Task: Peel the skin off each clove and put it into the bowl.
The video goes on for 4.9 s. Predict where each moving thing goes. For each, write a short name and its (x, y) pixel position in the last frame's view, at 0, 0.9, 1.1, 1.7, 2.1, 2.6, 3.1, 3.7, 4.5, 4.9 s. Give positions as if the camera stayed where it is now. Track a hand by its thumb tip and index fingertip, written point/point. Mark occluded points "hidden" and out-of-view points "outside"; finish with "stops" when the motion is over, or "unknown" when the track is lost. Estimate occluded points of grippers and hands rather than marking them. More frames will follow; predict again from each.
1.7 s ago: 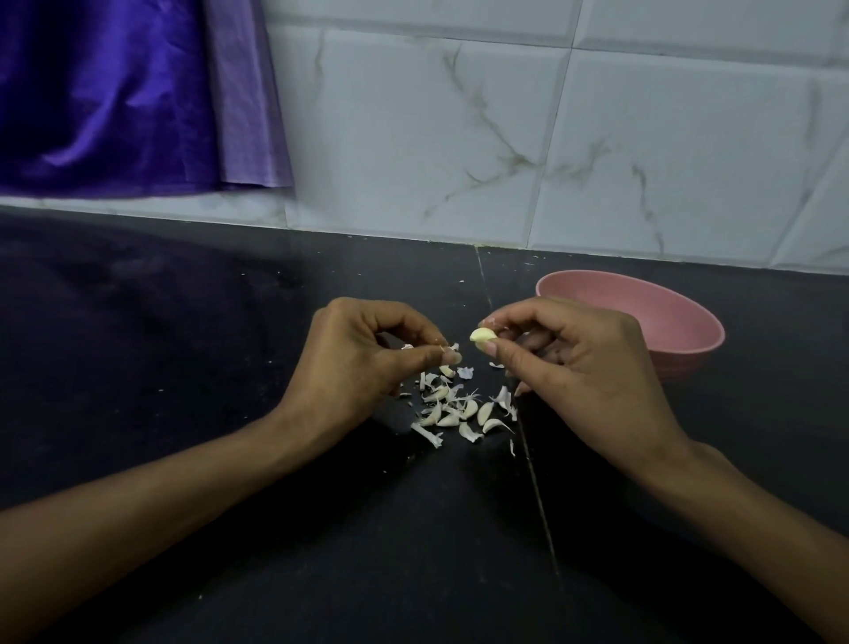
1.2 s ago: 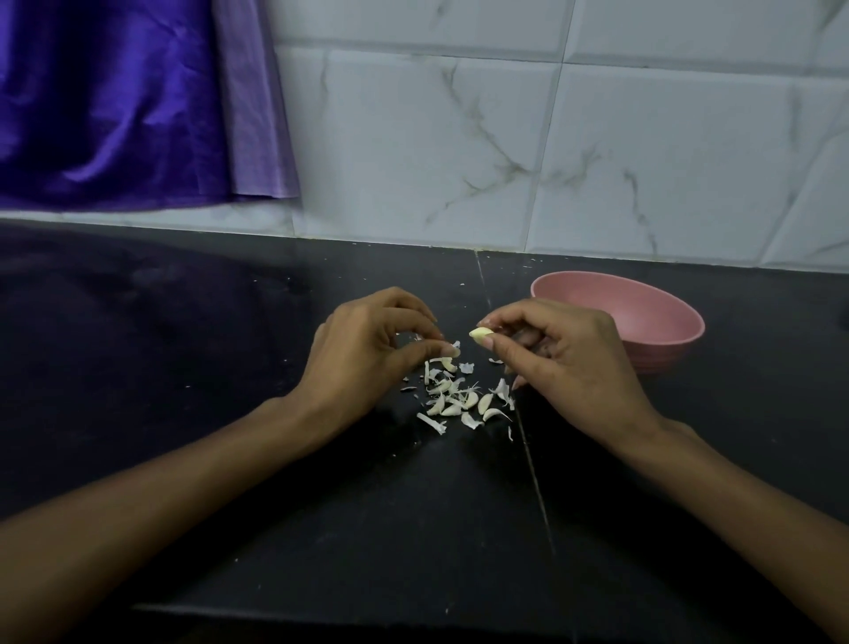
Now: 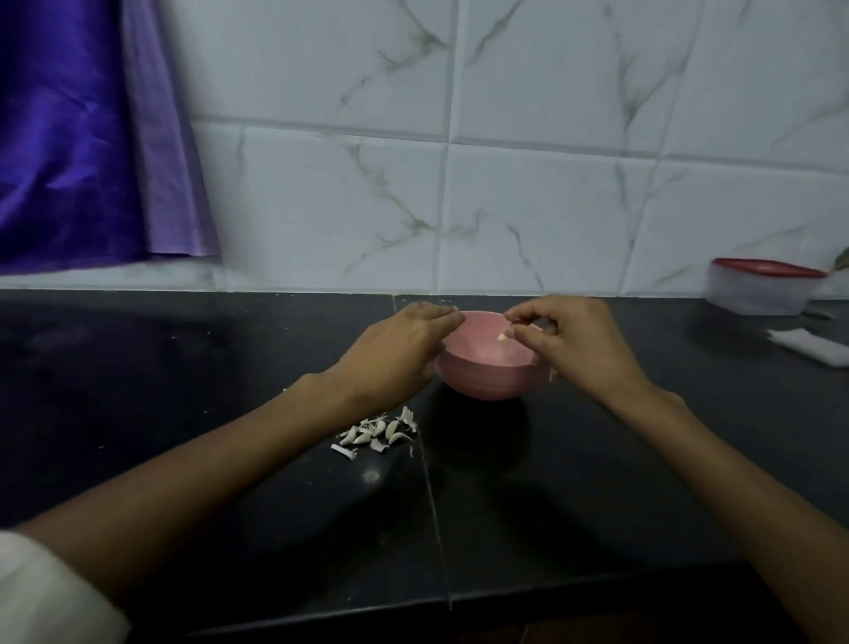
slender curved garlic clove: (391, 429) (391, 429) (391, 429) (388, 407) (386, 392) (379, 393) (388, 382) (386, 389) (370, 380) (374, 384)
left hand: (435, 339)/(466, 304) (340, 393)/(366, 381) (341, 395)/(364, 386) (348, 390)/(370, 379) (375, 391)/(376, 374) (362, 388)/(365, 385) (359, 383)/(356, 370) (360, 393)/(368, 373) (356, 377)/(354, 379) (361, 378)/(358, 378)
right hand: (503, 327)/(502, 318) (397, 391)/(385, 386) (384, 417)/(372, 415) (378, 420)/(367, 420) (390, 394)/(382, 391) (377, 386)/(371, 383) (388, 378)/(377, 369) (386, 393)/(375, 367) (383, 391)/(370, 365) (379, 386)/(367, 371)

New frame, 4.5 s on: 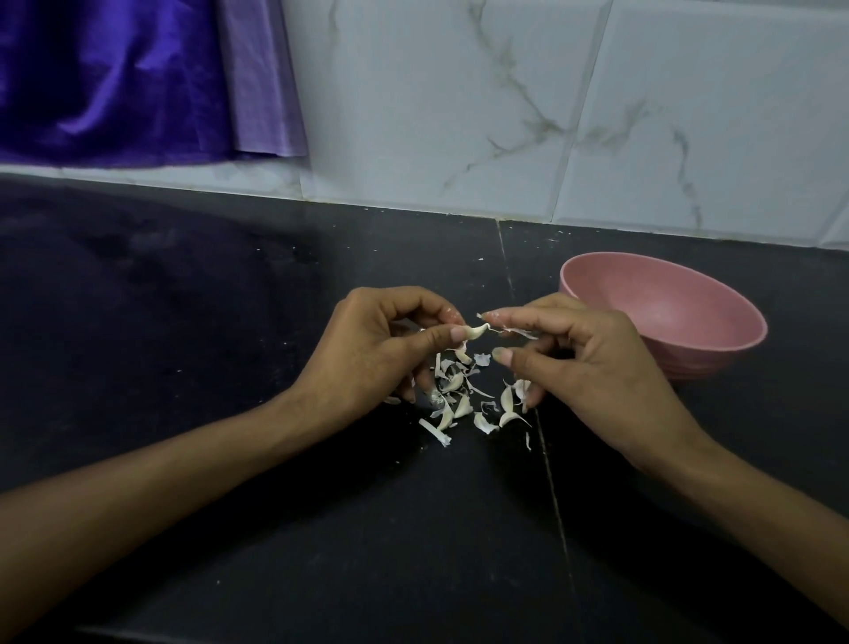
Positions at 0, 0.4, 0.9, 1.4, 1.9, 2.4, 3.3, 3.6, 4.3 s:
slender curved garlic clove: (474, 332) (479, 338) (483, 344) (480, 363) (477, 369) (480, 357) (483, 346) (483, 346) (485, 354)
left hand: (465, 333)/(460, 334) (472, 337)/(466, 334) (472, 338)/(466, 340) (480, 356)/(473, 360) (474, 364)/(474, 372) (472, 349)/(469, 354) (476, 355)/(474, 345) (477, 354)/(475, 345) (483, 362)/(481, 354)
right hand: (497, 356)/(484, 319) (494, 349)/(480, 328) (490, 349)/(491, 337) (481, 379)/(496, 362) (476, 376)/(487, 366) (481, 372)/(486, 337) (492, 348)/(506, 313) (491, 350)/(512, 316) (492, 358)/(534, 319)

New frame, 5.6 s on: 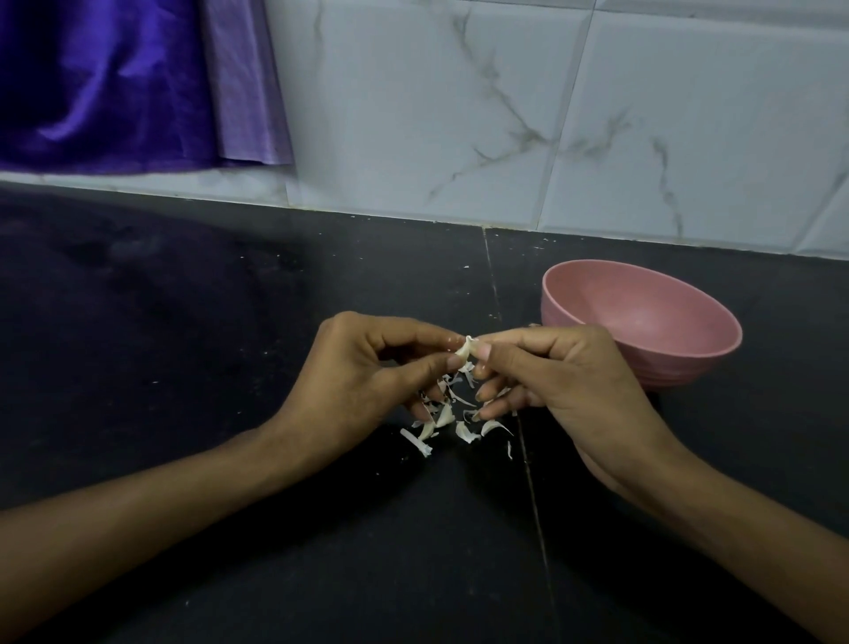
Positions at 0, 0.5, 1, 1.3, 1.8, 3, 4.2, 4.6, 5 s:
left hand: (457, 362)/(465, 343) (467, 367)/(466, 355) (456, 372)/(462, 358) (458, 357)/(462, 342) (458, 357)/(462, 341) (456, 355)/(456, 342) (460, 357)/(470, 347) (458, 356)/(471, 344) (458, 364)/(475, 357)
right hand: (478, 348)/(460, 354) (473, 362)/(458, 370) (470, 370)/(461, 373) (474, 353)/(463, 359) (473, 354)/(465, 366) (470, 356)/(493, 361) (482, 348)/(468, 353) (478, 353)/(468, 353) (476, 355)/(468, 360)

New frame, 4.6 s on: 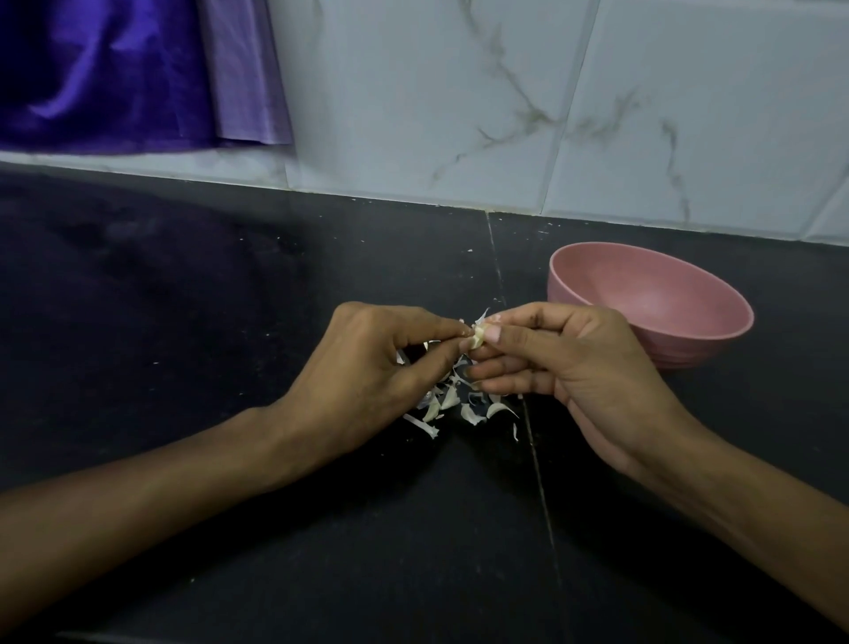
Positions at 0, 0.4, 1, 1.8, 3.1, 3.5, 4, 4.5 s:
left hand: (465, 337)/(478, 325) (464, 345)/(481, 338) (474, 338)/(470, 354) (456, 323)/(460, 332) (468, 345)/(466, 339) (465, 334)/(458, 330) (463, 331)/(468, 326) (461, 341)/(467, 338)

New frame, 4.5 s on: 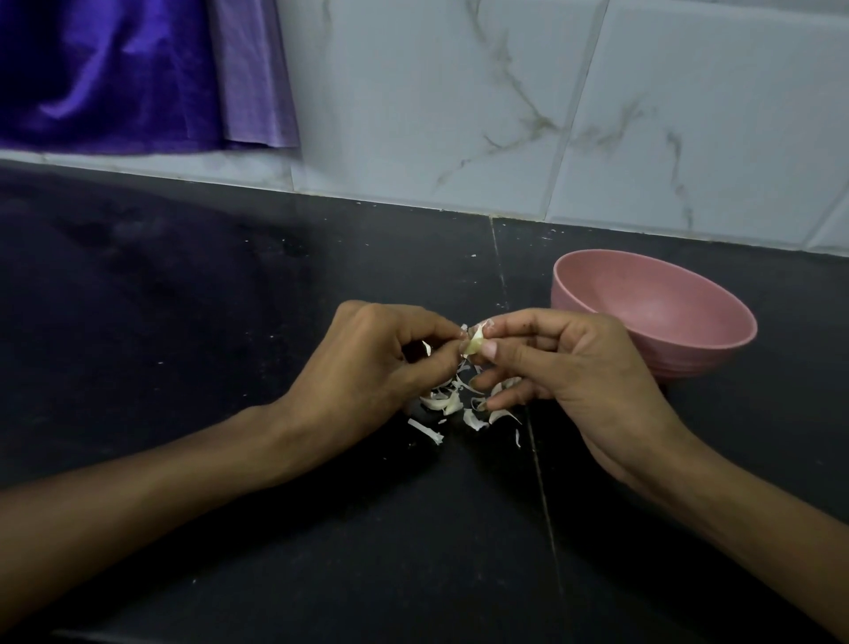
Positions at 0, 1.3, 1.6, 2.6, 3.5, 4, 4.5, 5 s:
left hand: (464, 346)/(470, 343) (464, 339)/(465, 356) (466, 330)/(471, 346) (466, 345)/(463, 354) (469, 335)/(468, 350) (478, 324)/(467, 341) (475, 349)/(470, 372) (469, 328)/(463, 354)

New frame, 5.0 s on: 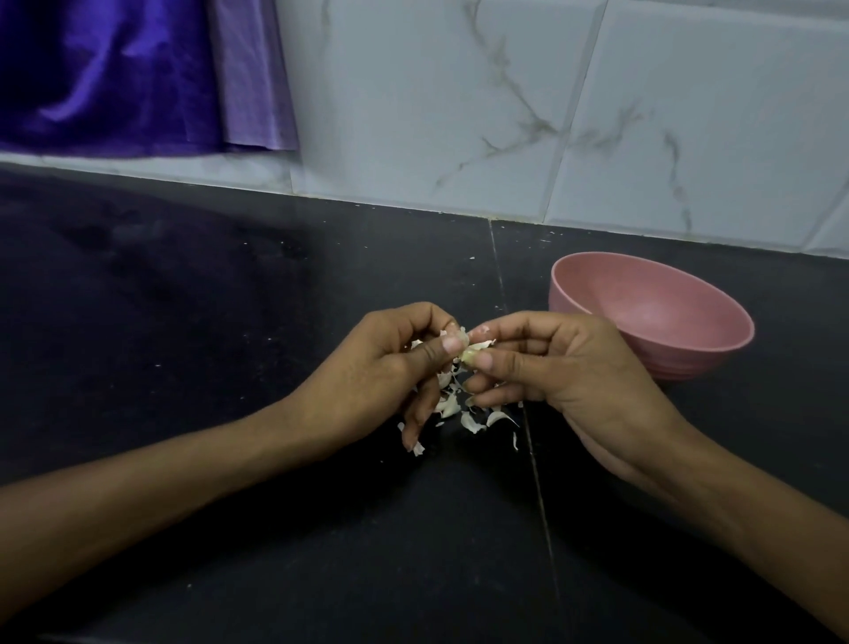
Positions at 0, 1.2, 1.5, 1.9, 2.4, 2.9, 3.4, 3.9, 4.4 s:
slender curved garlic clove: (472, 355) (480, 351) (477, 352) (478, 330) (475, 331) (476, 329) (472, 349) (468, 343) (480, 334)
left hand: (466, 331)/(460, 357) (436, 297)/(429, 318) (429, 289)/(424, 314) (439, 307)/(424, 314) (454, 325)/(451, 322) (444, 329)/(466, 312) (481, 363)/(467, 350) (469, 351)/(462, 343) (421, 316)/(458, 305)
right hand: (477, 367)/(464, 348) (479, 370)/(473, 331) (477, 364)/(463, 347) (485, 338)/(470, 343) (488, 333)/(471, 341) (490, 330)/(470, 342) (480, 338)/(470, 360) (472, 358)/(460, 335) (486, 337)/(482, 330)

